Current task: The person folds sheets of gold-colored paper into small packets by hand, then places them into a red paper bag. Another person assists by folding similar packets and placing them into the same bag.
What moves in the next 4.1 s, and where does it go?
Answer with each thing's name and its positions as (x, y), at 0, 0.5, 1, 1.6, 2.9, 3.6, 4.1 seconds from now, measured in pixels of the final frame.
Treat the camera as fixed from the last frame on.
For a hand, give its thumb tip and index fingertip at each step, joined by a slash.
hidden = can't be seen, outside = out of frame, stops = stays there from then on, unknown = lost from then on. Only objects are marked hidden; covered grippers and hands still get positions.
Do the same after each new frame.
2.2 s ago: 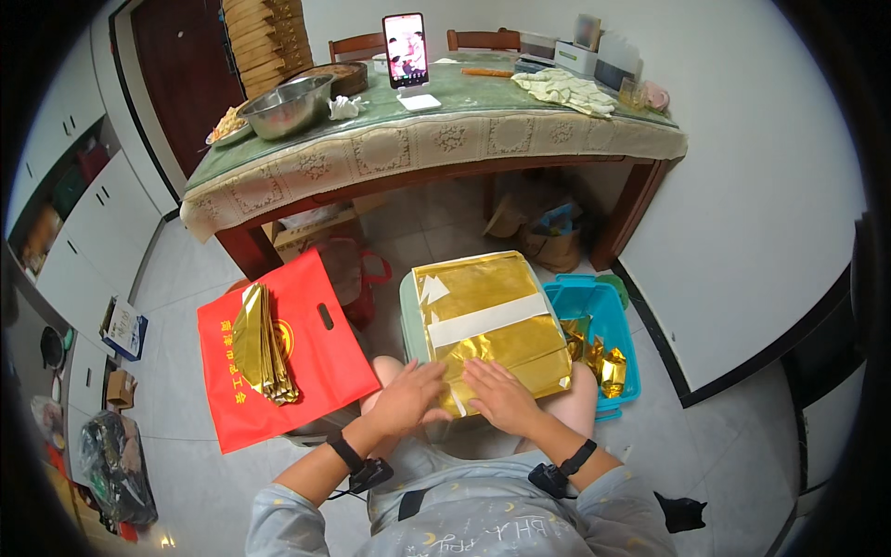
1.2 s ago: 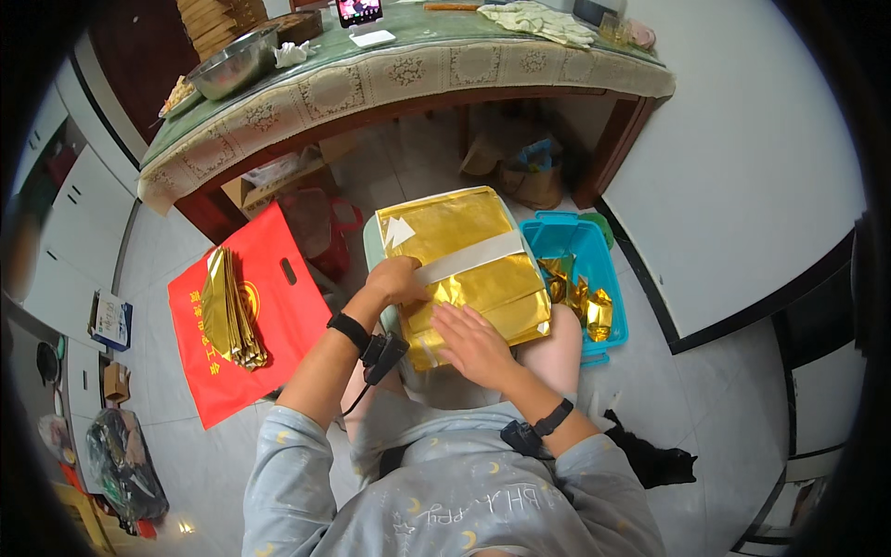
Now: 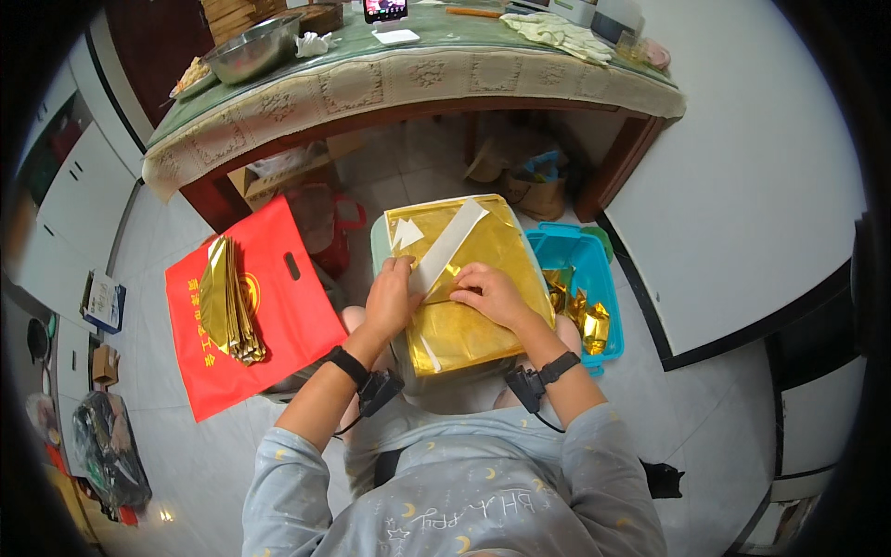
left hand: (420, 292)/(413, 262) (449, 333)/(448, 315) (458, 350)/(447, 311) (457, 348)/(448, 311) (467, 342)/(445, 301) stops
right hand: (453, 299)/(456, 291) (448, 290)/(462, 290) (446, 290)/(463, 289) (442, 288)/(460, 287) (455, 294)/(457, 279) (480, 317)/(471, 300) (465, 309)/(458, 288)

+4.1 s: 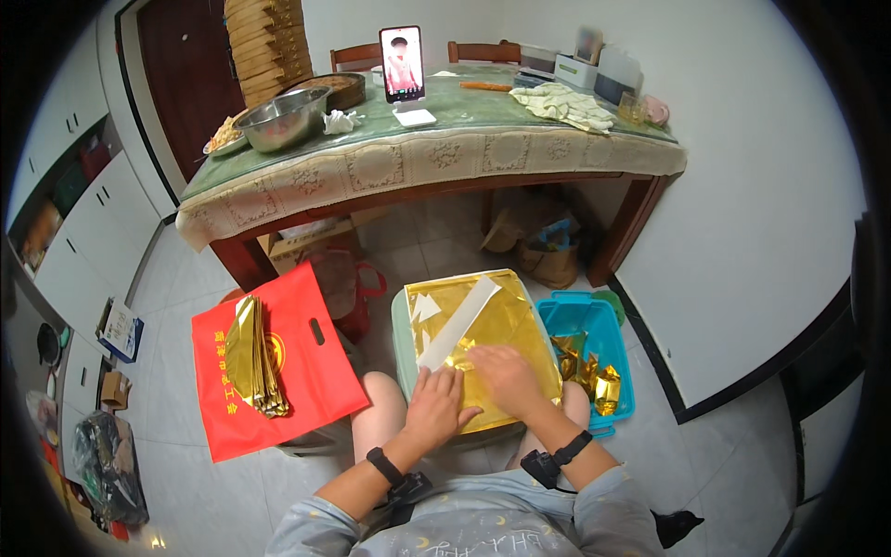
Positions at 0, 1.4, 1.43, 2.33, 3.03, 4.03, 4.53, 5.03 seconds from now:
left hand: (480, 409)/(459, 372) (465, 410)/(444, 378) (463, 408)/(443, 378) (457, 374)/(454, 370) (440, 332)/(438, 326) (470, 379)/(462, 366) (469, 384)/(461, 380) (469, 380)/(457, 374)
right hand: (478, 378)/(472, 359) (484, 393)/(489, 358) (484, 392)/(489, 358) (486, 375)/(485, 355) (481, 384)/(480, 356) (495, 397)/(495, 388) (506, 383)/(514, 383) (502, 378)/(514, 380)

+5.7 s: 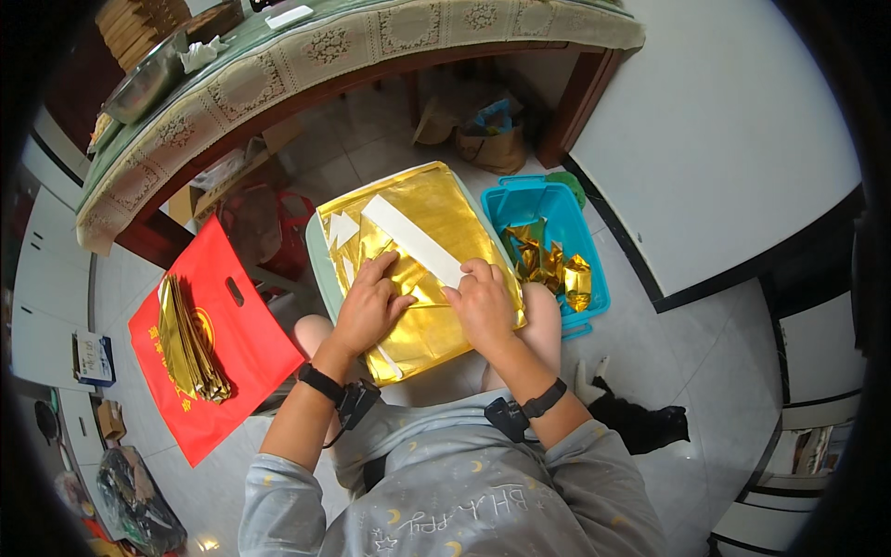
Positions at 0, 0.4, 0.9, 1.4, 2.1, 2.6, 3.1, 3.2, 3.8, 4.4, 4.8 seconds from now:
left hand: (410, 301)/(391, 296) (409, 300)/(392, 297) (408, 297)/(425, 281) (407, 303)/(424, 282) (405, 300)/(423, 284) (407, 297)/(426, 277) (401, 281)/(386, 249) (403, 279)/(379, 243) (410, 273)/(381, 236) (393, 254)/(364, 221) (354, 256)/(347, 247)
right hand: (448, 294)/(461, 288) (446, 294)/(459, 285) (456, 301)/(453, 280) (414, 344)/(413, 311) (460, 346)/(470, 308) (455, 295)/(466, 251) (445, 282)/(467, 239) (451, 283)/(472, 239) (459, 271)/(478, 233) (436, 284)/(469, 239) (437, 293)/(461, 241)

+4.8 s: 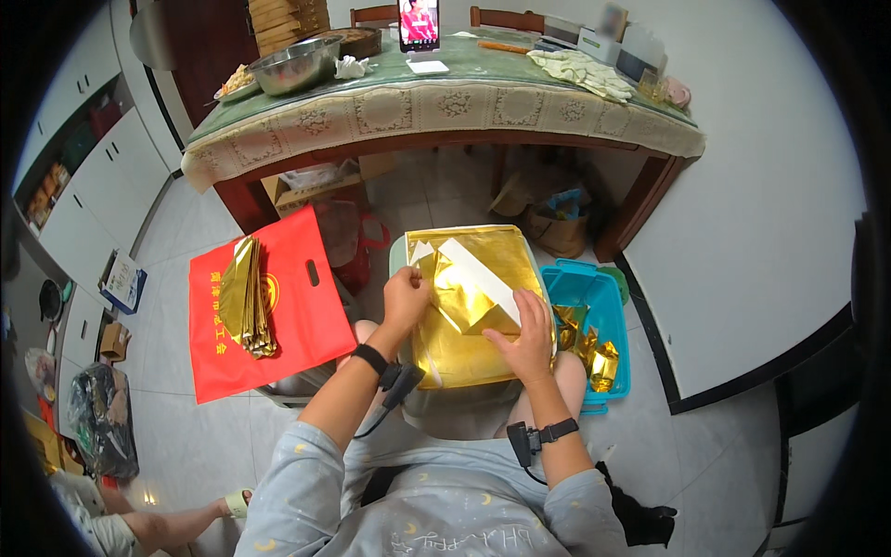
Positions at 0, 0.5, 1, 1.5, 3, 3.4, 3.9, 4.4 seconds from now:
gold foil sheet with white backing: (469, 292) (458, 290) (457, 293) (465, 304) (473, 312) (464, 318) stops
left hand: (424, 283)/(419, 274) (416, 297)/(412, 298) (412, 303)/(408, 304) (420, 305)/(418, 304) (430, 300)/(454, 260) (434, 295)/(449, 279) (433, 295)/(430, 291) (439, 305)/(451, 293)
right hand: (487, 330)/(518, 291) (492, 339)/(489, 315) (486, 331)/(492, 292) (499, 325)/(499, 305) (505, 329)/(519, 292) (504, 332)/(513, 326) (504, 339)/(514, 340) (495, 334)/(494, 309)

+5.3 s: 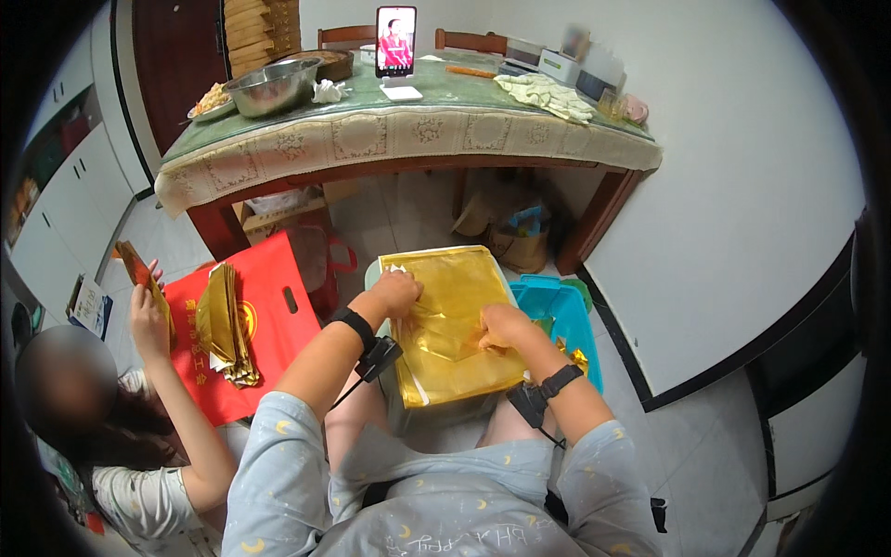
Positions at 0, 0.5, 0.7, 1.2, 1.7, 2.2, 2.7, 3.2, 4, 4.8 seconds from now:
gold foil sheet with white backing: (445, 329) (441, 339) (451, 330) (435, 315) (452, 322) (462, 333) (472, 355) (441, 336) (424, 331) (419, 331)
left hand: (406, 307)/(410, 298) (389, 347)/(401, 326) (392, 386)/(425, 344) (408, 399)/(419, 345) (415, 406)/(436, 356) (397, 398)/(406, 372) (399, 395)/(418, 378) (378, 368)/(382, 347) (347, 358)/(347, 350) (377, 346)/(363, 328)
right hand: (483, 350)/(489, 333) (480, 314)/(484, 314) (472, 281)/(465, 280) (473, 268)/(474, 255) (460, 273)/(462, 262) (520, 264)/(513, 261) (524, 284)/(517, 285) (532, 302)/(528, 298) (499, 336)/(499, 320) (478, 323)/(481, 311)

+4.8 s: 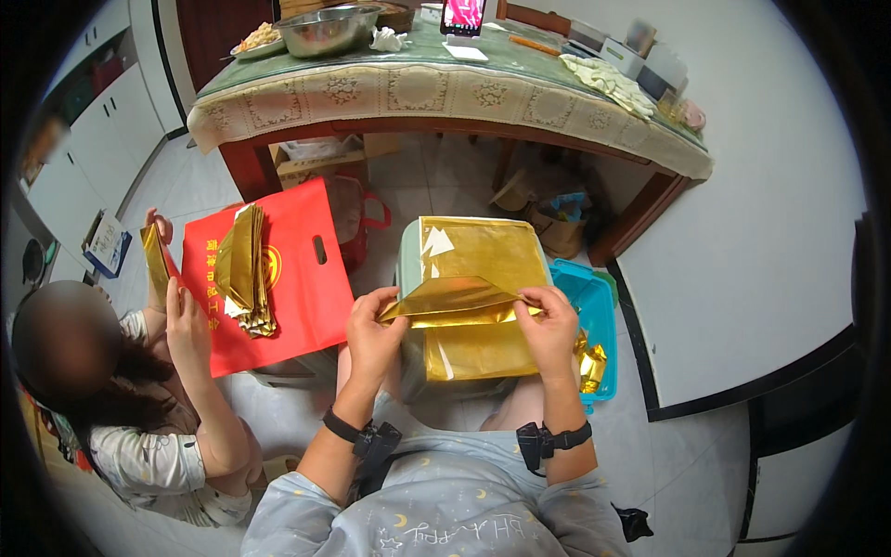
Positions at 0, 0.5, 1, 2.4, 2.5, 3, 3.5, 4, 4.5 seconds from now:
gold foil sheet with white backing: (454, 301) (454, 313) (456, 315) (453, 319) (453, 318) (463, 360) (460, 398) (456, 378) (472, 310)
left hand: (407, 310)/(395, 289) (411, 309)/(408, 299) (417, 304)/(411, 297) (421, 308)/(412, 312) (420, 310)/(413, 312) (405, 308)/(423, 317) (461, 347)/(463, 355) (453, 346)/(463, 355) (491, 354)/(485, 357)
right hand: (517, 303)/(522, 291) (499, 310)/(500, 294) (497, 302)/(501, 289) (487, 309)/(490, 297) (487, 309)/(490, 296) (506, 327)/(504, 312) (505, 350)/(500, 334) (511, 333)/(509, 322) (524, 304)/(525, 294)

